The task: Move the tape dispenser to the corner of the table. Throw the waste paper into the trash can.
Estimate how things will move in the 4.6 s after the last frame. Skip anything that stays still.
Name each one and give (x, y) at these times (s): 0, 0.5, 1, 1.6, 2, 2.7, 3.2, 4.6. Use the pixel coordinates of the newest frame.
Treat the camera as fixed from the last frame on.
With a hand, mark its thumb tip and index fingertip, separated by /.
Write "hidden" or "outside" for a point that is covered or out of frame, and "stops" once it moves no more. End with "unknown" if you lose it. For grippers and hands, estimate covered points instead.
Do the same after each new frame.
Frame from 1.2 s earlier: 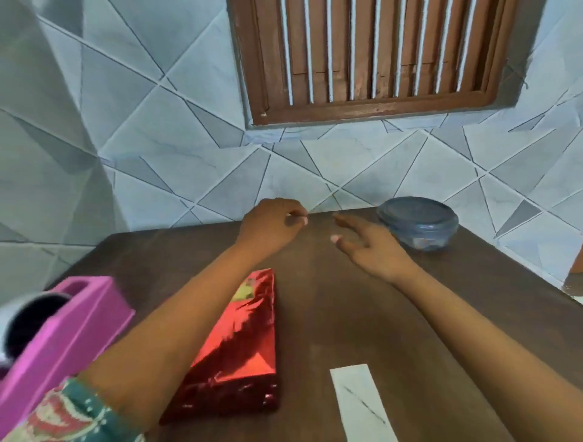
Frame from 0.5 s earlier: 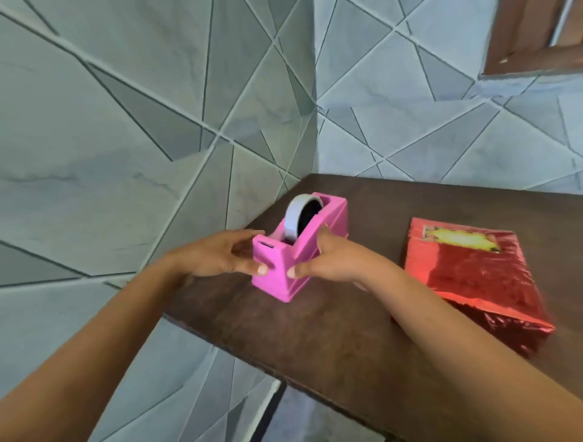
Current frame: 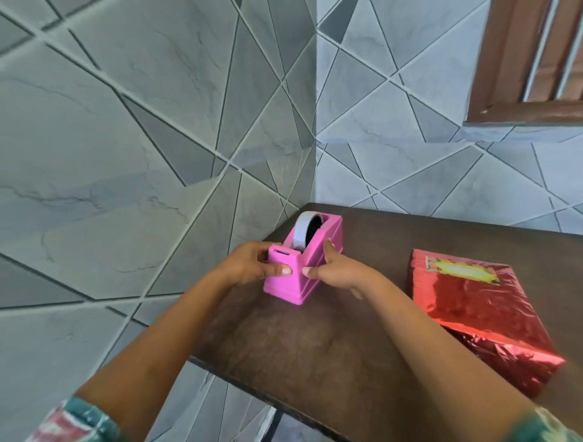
pink tape dispenser: (304, 255) (304, 231) (303, 223) (300, 218) stops
red foil-wrapped gift box: (481, 310) (481, 310) (481, 310) (481, 310) (481, 310) (462, 262) (464, 230) (465, 225)
left hand: (294, 275)/(291, 253) (293, 240)/(292, 227) (290, 234)/(289, 219) (319, 210)/(305, 199) (440, 281)/(407, 265) (451, 262)/(417, 243) (452, 229)/(427, 216) outside
right hand: (305, 274)/(326, 238) (307, 241)/(319, 219) (299, 230)/(316, 214) (364, 212)/(368, 205) (531, 316)/(548, 294) (491, 272)/(495, 272) (488, 233)/(486, 234) outside

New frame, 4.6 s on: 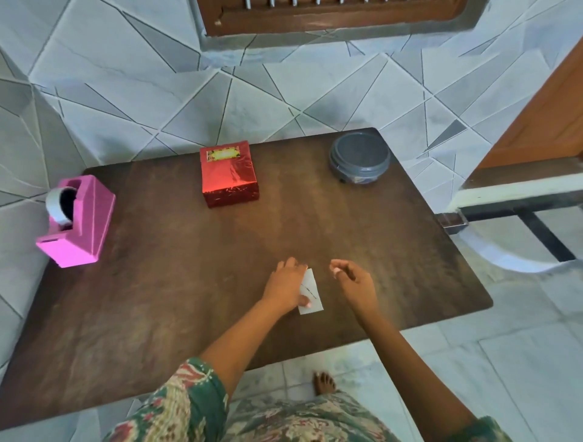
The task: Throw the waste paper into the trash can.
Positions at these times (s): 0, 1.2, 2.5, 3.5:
white paper scrap: (310, 292) (358, 207) (497, 157) (412, 255)
left hand: (310, 301)/(305, 264) (362, 208)/(358, 203) (499, 161)/(499, 158) (415, 257)/(400, 249)
right hand: (336, 267)/(331, 262) (390, 204)/(383, 201) (531, 166)/(522, 163) (433, 239)/(428, 239)

